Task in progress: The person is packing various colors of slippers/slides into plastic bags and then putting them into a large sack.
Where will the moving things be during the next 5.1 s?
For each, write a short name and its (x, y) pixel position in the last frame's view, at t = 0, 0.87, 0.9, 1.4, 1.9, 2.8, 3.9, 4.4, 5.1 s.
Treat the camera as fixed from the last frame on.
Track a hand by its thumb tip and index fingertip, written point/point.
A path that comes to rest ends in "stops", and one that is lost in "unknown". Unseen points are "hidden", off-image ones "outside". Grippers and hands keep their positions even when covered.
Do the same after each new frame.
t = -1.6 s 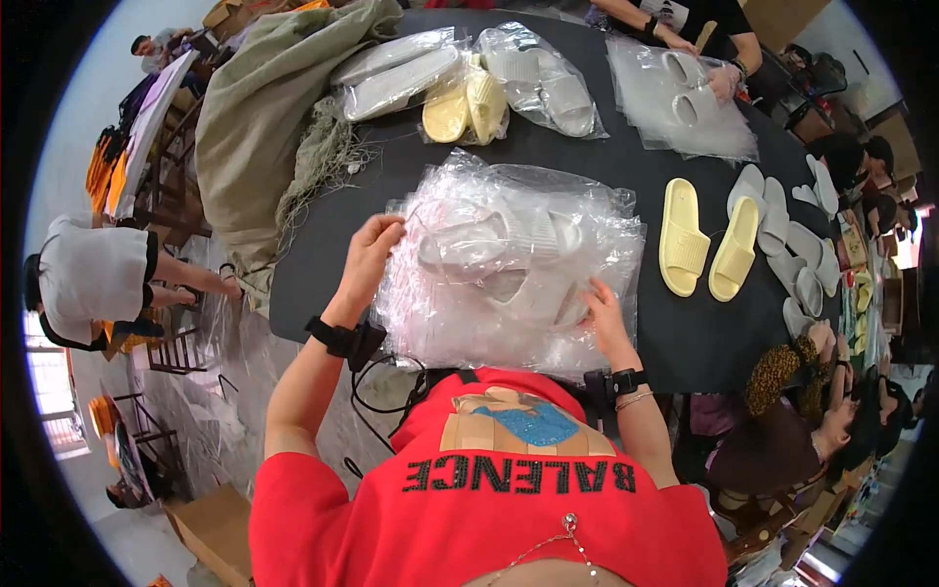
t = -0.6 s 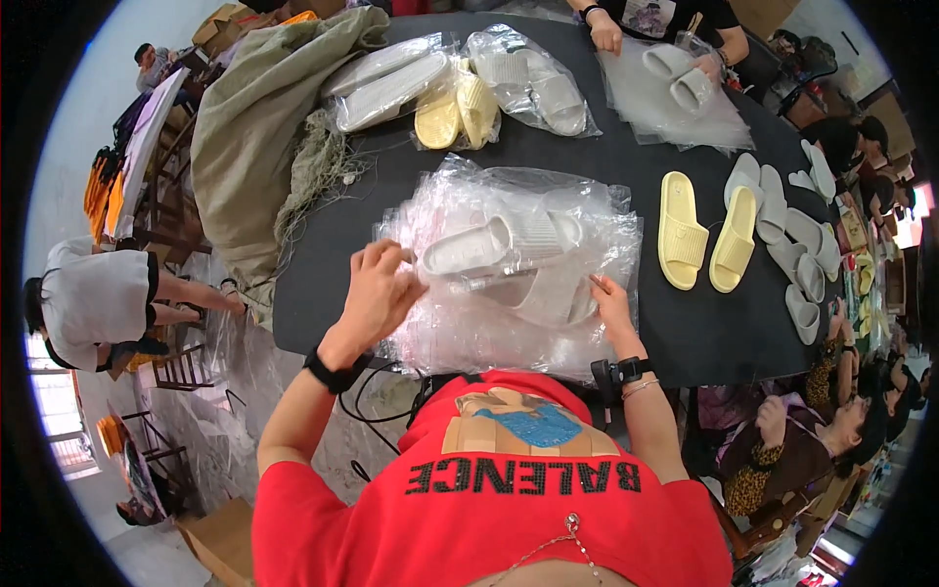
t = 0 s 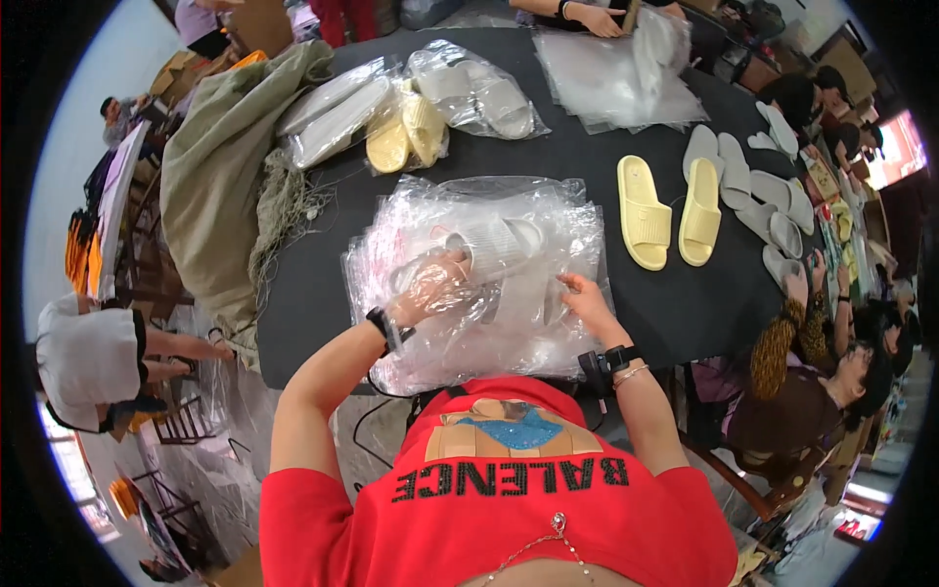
pair of grey slippers: (491, 271) (454, 261) (463, 261) (306, 276) (502, 250) (513, 254) (341, 268) (502, 277) (719, 186)
clear plastic bag: (491, 279) (469, 256) (479, 260) (480, 270) (483, 281) stops
left hand: (475, 291)/(468, 272) (490, 177)/(503, 167) (475, 125)/(487, 114) (285, 292)/(281, 274) (466, 288)/(466, 274) (509, 263)/(513, 252) (332, 292)/(331, 277) (489, 296)/(500, 282) (428, 314)/(432, 296)
right hand: (560, 297)/(557, 277) (551, 285)/(554, 282) (545, 279)/(547, 278) (580, 289)/(585, 285) (568, 329)/(567, 317) (506, 362)/(497, 319) (496, 344)/(490, 300) (565, 311)/(561, 279) (647, 263)/(647, 252)

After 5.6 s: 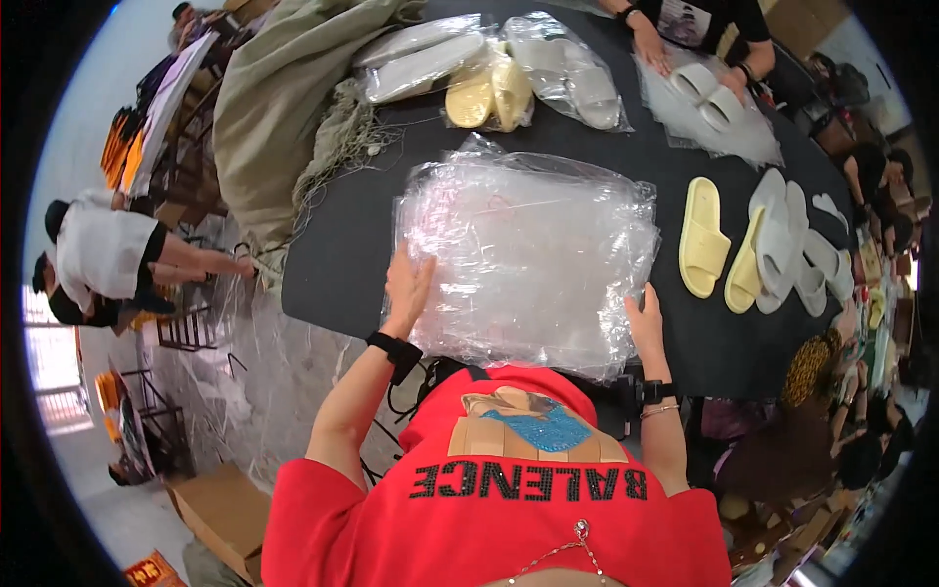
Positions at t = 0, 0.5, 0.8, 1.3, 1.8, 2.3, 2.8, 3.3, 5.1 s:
left hand: (426, 260)/(405, 242) (475, 211)/(474, 171) (527, 211)/(541, 191) (508, 267)/(524, 260) (526, 222)/(535, 209) (497, 237)/(521, 195) (519, 216)/(527, 154) (489, 228)/(501, 184) (481, 192)/(479, 180)
right hand: (626, 298)/(645, 283) (620, 303)/(643, 287) (613, 306)/(638, 297) (605, 313)/(643, 292) (617, 292)/(630, 274) (616, 290)/(622, 270) (627, 276)/(651, 253) (605, 271)/(641, 261) (555, 284)/(569, 265)

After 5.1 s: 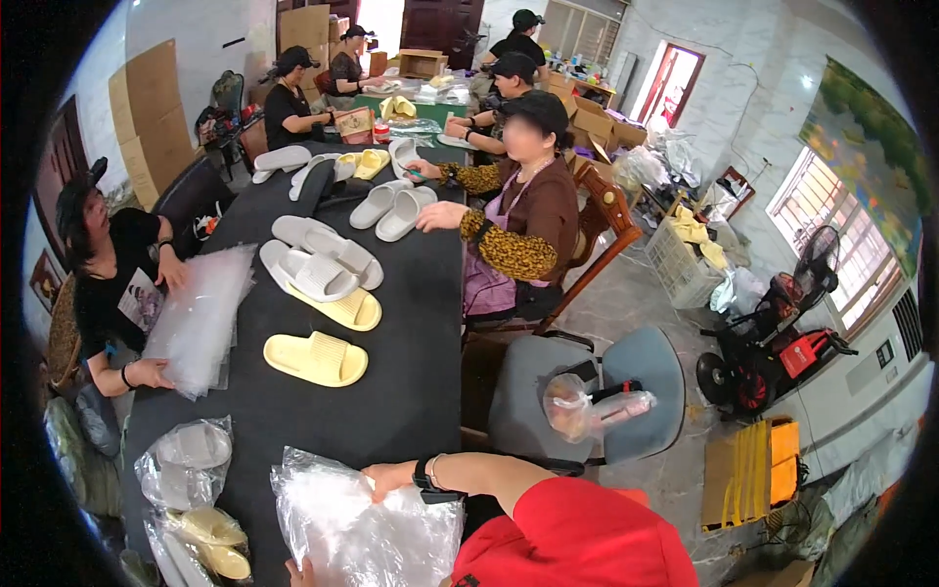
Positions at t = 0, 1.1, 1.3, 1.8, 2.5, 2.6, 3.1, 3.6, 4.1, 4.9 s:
stack of clear plastic bags: (367, 531) (357, 557) (361, 564) (349, 556) stops
left hand: (309, 563)/(298, 559) (310, 547)/(292, 552) outside outside outside outside outside outside unknown
right hand: (377, 505)/(359, 489) (352, 537)/(330, 538) (343, 518)/(315, 512) (335, 516)/(306, 508) (426, 534)/(387, 527) (424, 533)/(386, 528) (381, 487)/(350, 469) (360, 456)/(345, 447) (387, 518)/(373, 510) outside

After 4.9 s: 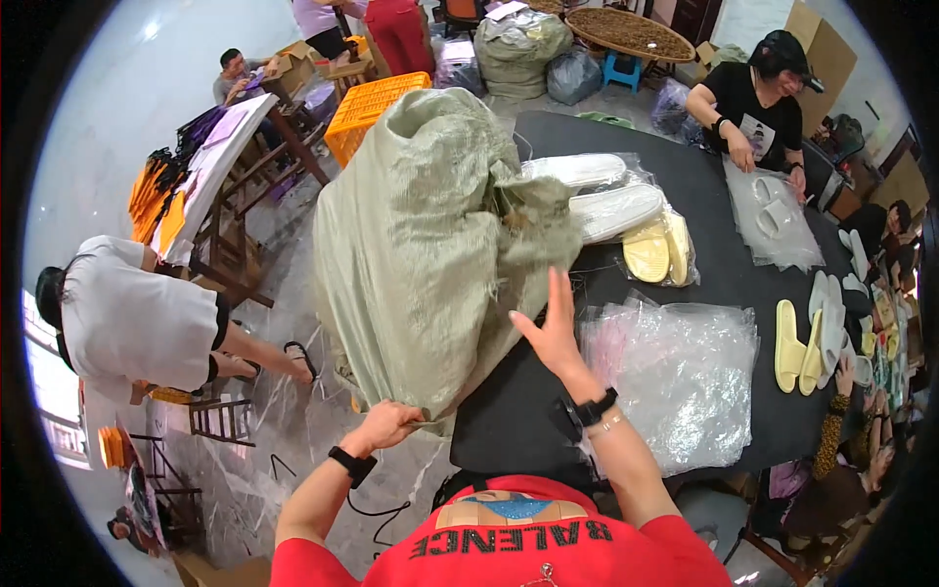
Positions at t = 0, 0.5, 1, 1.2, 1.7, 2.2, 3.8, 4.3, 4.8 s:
large green woven sack: (433, 249) (430, 243) (415, 251) (436, 243) (383, 252) (385, 245) (488, 244) (460, 260) (430, 260)
left hand: (419, 427)/(421, 420) (424, 397)/(425, 386) (365, 215)/(363, 198) (348, 180)/(355, 174) (221, 342)/(218, 322) (215, 204)/(232, 188) (352, 134)/(366, 136) (326, 202)/(347, 197) (319, 187)/(324, 178)
right hand: (517, 314)/(554, 269) (445, 336)/(436, 302) (434, 372)/(424, 353) (476, 285)/(482, 253) (507, 245)/(511, 204) (537, 130)/(519, 128) (709, 190)/(692, 180) (561, 179)/(552, 138) (512, 151)/(507, 142)

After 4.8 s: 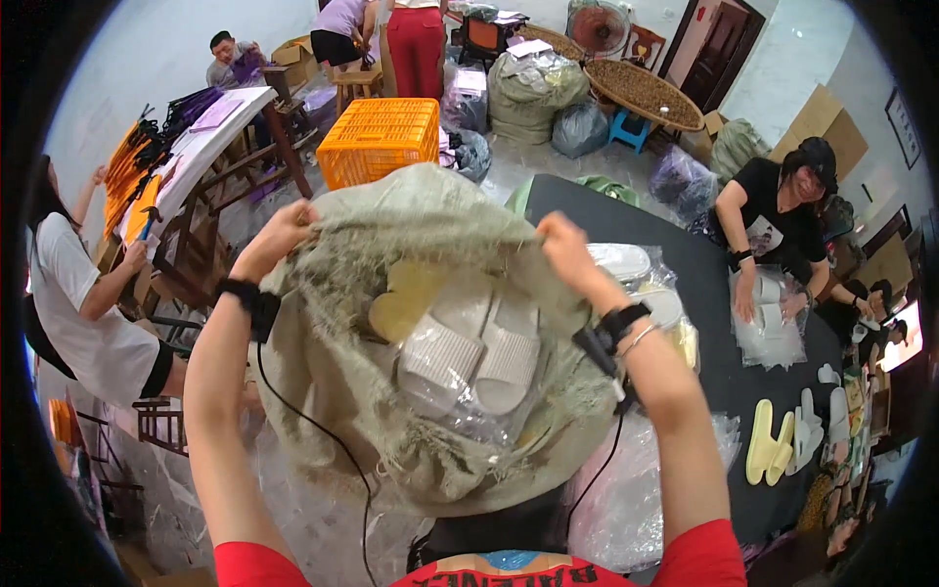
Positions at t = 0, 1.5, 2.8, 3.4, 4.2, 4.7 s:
large green woven sack: (433, 345) (513, 327) (405, 348) (414, 358) (568, 458) (568, 458)
pair of grey slippers: (469, 349) (469, 349) (469, 349) (469, 349) (469, 349) (505, 381)
clear plastic bag: (469, 362) (469, 362) (469, 362) (469, 362) (469, 362) (496, 397)
left hand: (314, 235)/(321, 225) (321, 249)/(347, 248) (269, 272)/(279, 265) (349, 329)/(357, 314) (437, 450)/(436, 434) (487, 375)/(464, 320)
right hand: (547, 239)/(544, 227) (558, 224)/(563, 184) (474, 174)/(477, 149) (566, 311)/(578, 280) (534, 409)/(533, 386) (529, 428)/(548, 417)

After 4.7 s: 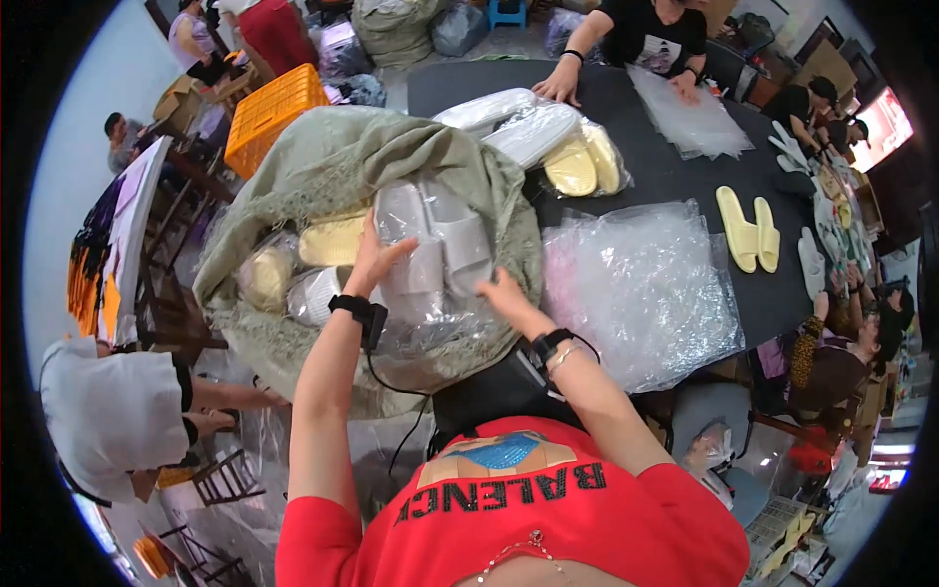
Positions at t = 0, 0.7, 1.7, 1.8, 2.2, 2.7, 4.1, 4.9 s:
pair of grey slippers: (430, 247) (376, 223) (668, 289) (668, 289) (653, 287) (647, 295) (619, 293) (601, 294)
clear plastic bag: (428, 264) (383, 245) (671, 305) (671, 305) (657, 305) (660, 312) (650, 304) (654, 295)
left hand: (410, 246)/(374, 214) (324, 296)/(280, 230) (625, 316)/(622, 310) (602, 275)/(588, 264) (602, 272)/(576, 255) (614, 289)/(616, 283) (604, 297)/(602, 285) (586, 305)/(588, 292)
right hand: (475, 282)/(495, 270) (443, 275)/(442, 242) (715, 274)/(719, 255) (731, 296)/(728, 291) (702, 330)/(705, 317) (719, 322)/(707, 322) (704, 331)/(699, 339) (703, 242)/(700, 236)

